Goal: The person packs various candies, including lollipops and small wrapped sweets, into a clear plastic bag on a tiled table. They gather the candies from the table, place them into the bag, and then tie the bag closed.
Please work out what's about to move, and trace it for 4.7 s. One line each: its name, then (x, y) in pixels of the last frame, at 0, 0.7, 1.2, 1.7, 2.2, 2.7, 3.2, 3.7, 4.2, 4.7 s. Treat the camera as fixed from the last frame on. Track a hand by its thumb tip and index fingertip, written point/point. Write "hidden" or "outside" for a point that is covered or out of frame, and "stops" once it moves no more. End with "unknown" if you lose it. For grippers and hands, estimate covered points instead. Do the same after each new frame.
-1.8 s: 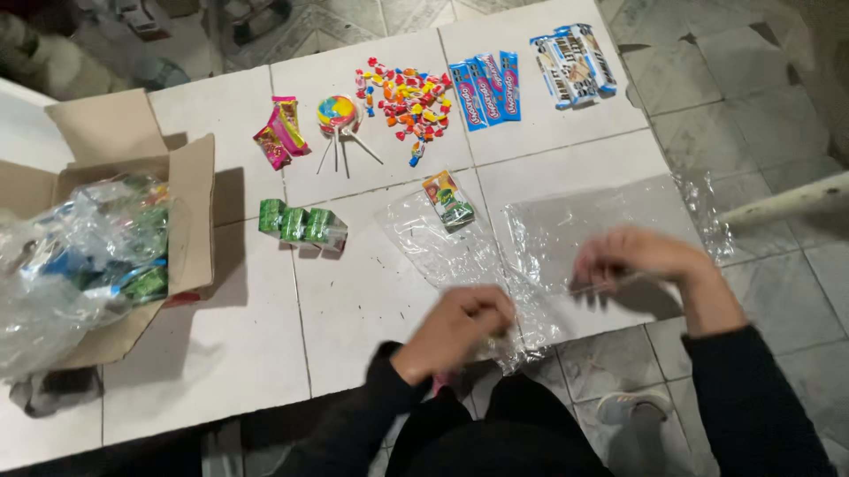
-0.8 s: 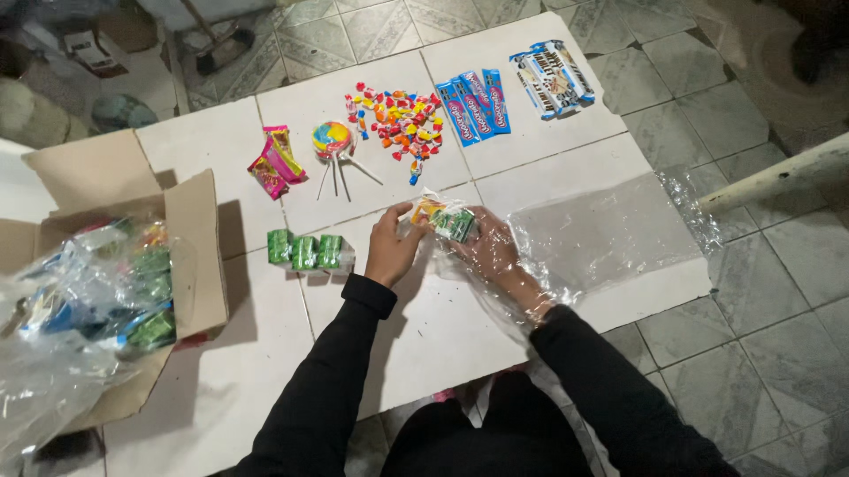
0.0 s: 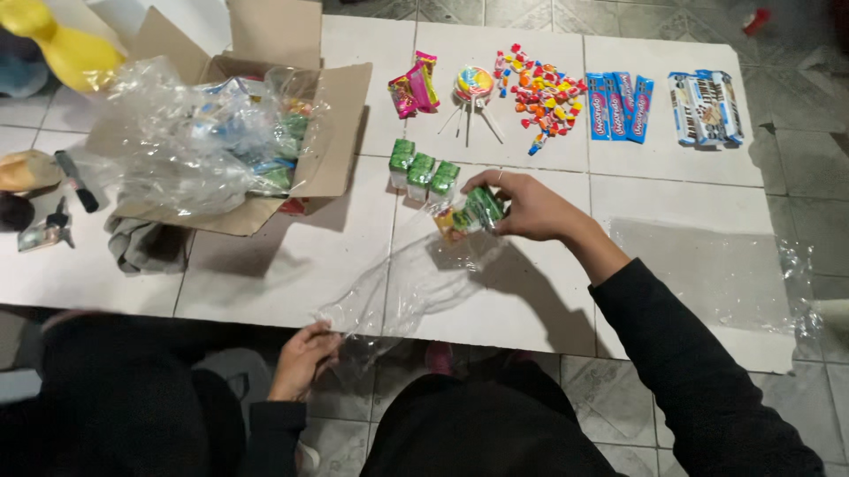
green and orange juice box: (471, 213) (386, 212) (397, 208) stops
empty clear plastic bag: (395, 289) (361, 332) (401, 301) (608, 268) (693, 278) (726, 284) (731, 282) (751, 284) (753, 282) (733, 292)
left hand: (341, 340)/(337, 325) (305, 416)/(303, 388) (311, 344)/(316, 313) (469, 251)/(465, 257) (609, 248)/(607, 253) (626, 235)/(626, 255) (628, 248)/(626, 258) (656, 273)/(642, 212) (648, 281)/(641, 203) (632, 312)/(632, 256)
right hand: (501, 237)/(467, 201) (380, 250)/(361, 205) (498, 265)/(489, 260) (715, 260)/(716, 252) (777, 262)/(759, 273) (808, 270)/(797, 274) (815, 288)/(804, 277) (846, 279)/outside (842, 319)/(822, 286) (810, 335)/(789, 298)

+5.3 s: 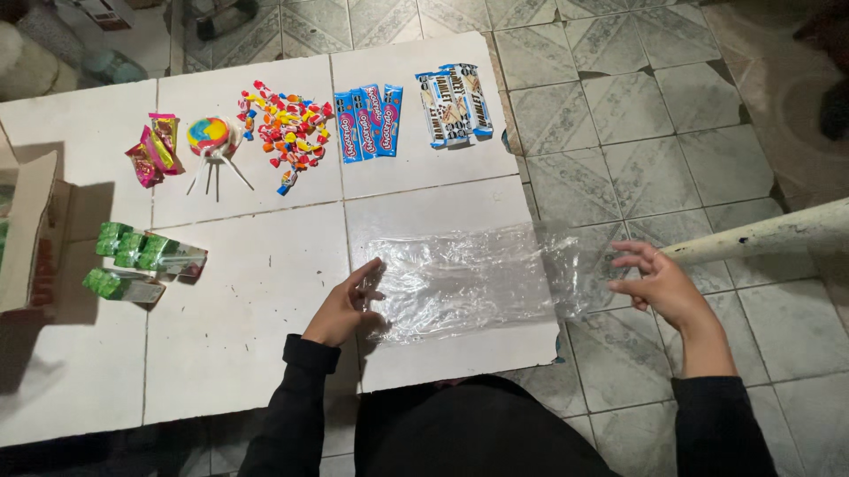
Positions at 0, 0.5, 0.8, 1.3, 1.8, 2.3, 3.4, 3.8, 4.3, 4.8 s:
empty clear plastic bag: (484, 281) (478, 280) (476, 280) (468, 282) (459, 281) (427, 283) stops
clear bag filled with candy: hidden hidden hidden hidden hidden hidden outside outside outside (237, 341)
left hand: (383, 333)/(380, 266) (469, 314)/(450, 246) (465, 322)/(444, 253) (425, 340)/(390, 258) (427, 322)/(370, 250) (351, 329)/(313, 351) outside outside outside (124, 264)/(175, 242)
right hand: (612, 294)/(616, 253) (442, 278)/(426, 256) (440, 298)/(445, 253) (478, 290)/(488, 244) (548, 219)/(541, 208) (407, 290)/(444, 299) (215, 300)/(218, 314) (210, 302)/(216, 314) (103, 243)/(92, 215) (247, 309)/(252, 316)

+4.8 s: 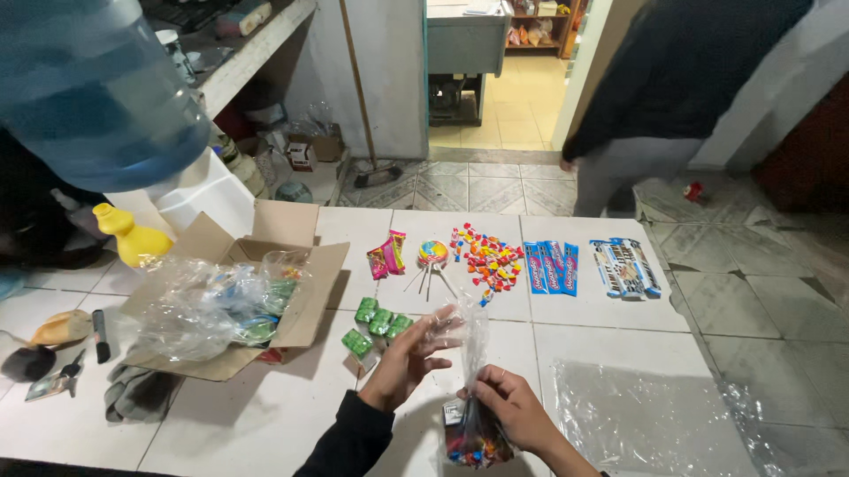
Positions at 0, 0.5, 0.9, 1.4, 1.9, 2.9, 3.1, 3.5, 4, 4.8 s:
left hand: (429, 325)/(449, 319) (471, 405)/(485, 386) (474, 395)/(475, 362) (480, 397)/(477, 365) (480, 403)/(481, 370) (483, 401)/(481, 369) (481, 401)/(479, 370) (482, 403)/(480, 370) (480, 396)/(478, 366) (482, 395)/(481, 387)
right hand: (475, 392)/(473, 400) (478, 384)/(473, 386) (486, 383)/(482, 373) (491, 375)/(492, 377) (493, 375)/(494, 378) (493, 380)/(494, 381) (493, 379)/(493, 377) (489, 382)/(490, 382) (490, 388)/(491, 380) (491, 387)/(484, 368)

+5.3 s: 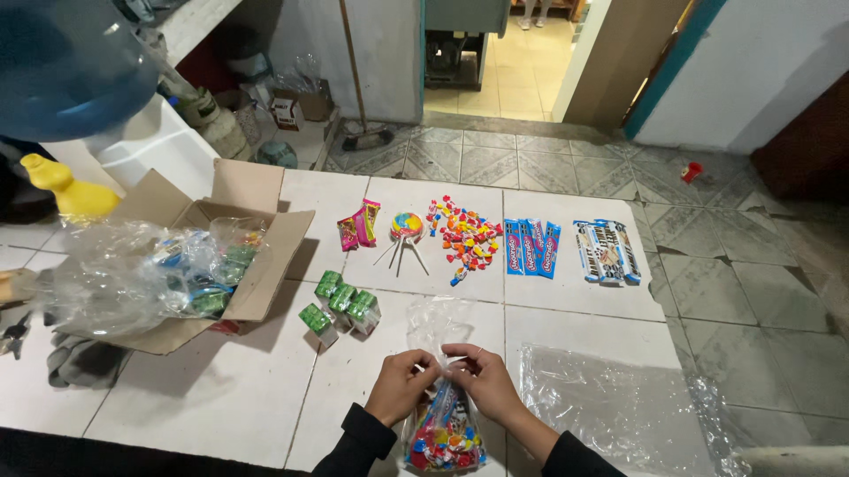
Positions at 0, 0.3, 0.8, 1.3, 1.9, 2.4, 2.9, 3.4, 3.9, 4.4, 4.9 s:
right hand: (445, 377)/(442, 356) (446, 379)/(443, 357) (451, 376)/(448, 357) (454, 382)/(454, 358) (451, 382)/(449, 373) (464, 367)/(461, 375) (458, 384)/(456, 379) (451, 364)/(458, 366) (455, 359)/(451, 352) (446, 373)/(452, 350) (436, 376)/(431, 355)

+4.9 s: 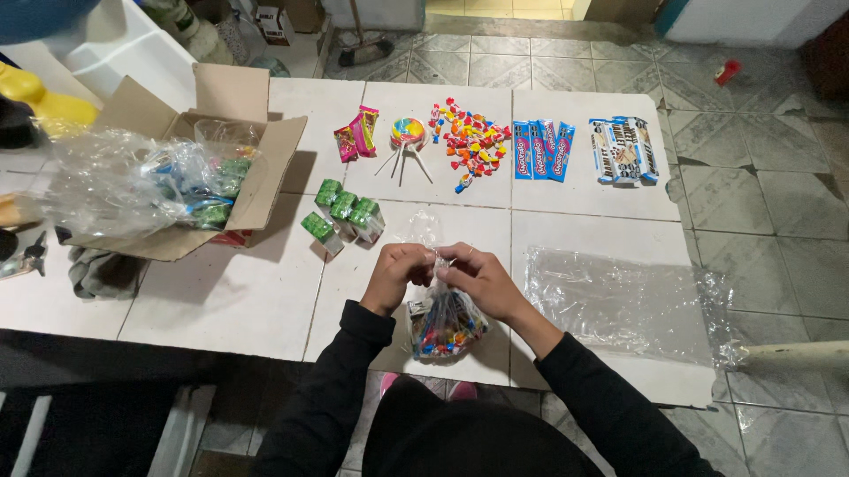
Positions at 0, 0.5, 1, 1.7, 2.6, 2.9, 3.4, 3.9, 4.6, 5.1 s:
clear bag filled with candy: (444, 318) (442, 317) (442, 312) (442, 302) (435, 305) (432, 305) (431, 299) (444, 293) (435, 304) (446, 305)
left hand: (436, 262)/(434, 283) (431, 256)/(431, 273) (431, 251)/(434, 264) (426, 247)/(434, 257) (430, 236)/(430, 252) (432, 241)/(431, 257) (414, 233)/(418, 243) (419, 266)/(424, 275) (441, 288)/(448, 286) (456, 297)/(459, 297)
right hand: (441, 278)/(436, 259) (448, 263)/(439, 263) (448, 263)/(442, 264) (449, 247)/(442, 261) (440, 245)/(434, 263) (436, 244)/(434, 265) (435, 275)/(444, 266) (482, 234)/(493, 234) (444, 286)/(447, 276) (469, 265)/(468, 264)

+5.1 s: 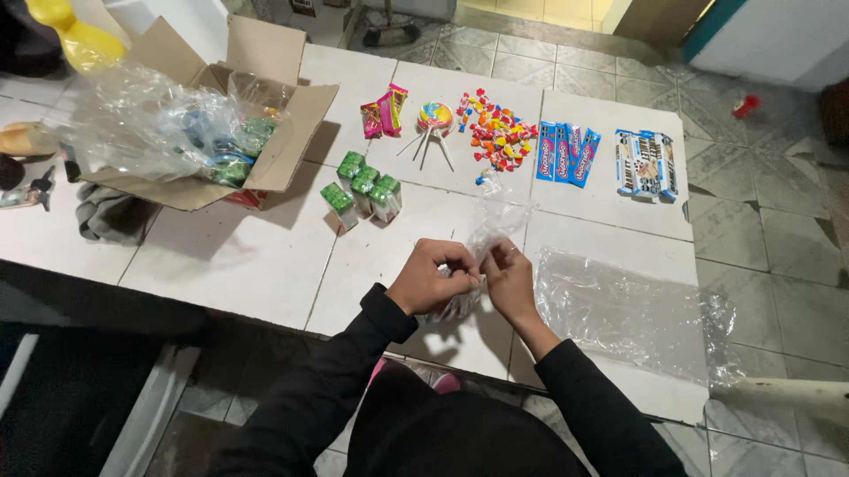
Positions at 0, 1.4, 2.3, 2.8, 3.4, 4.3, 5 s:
clear bag filled with candy: (460, 291) (471, 291) (434, 271) (392, 270) (407, 272) (417, 263) (417, 263)
left hand: (475, 284)/(477, 283) (502, 287)/(461, 284) (419, 240)/(375, 236) (353, 247)/(328, 248) (414, 230)/(419, 216) (587, 280)/(584, 274) (559, 296)/(561, 295)
right hand: (487, 255)/(485, 254) (517, 242)/(523, 235) (422, 200)/(417, 205) (344, 227)/(349, 231) (426, 240)/(435, 236) (679, 274)/(694, 269) (676, 263)/(685, 257)

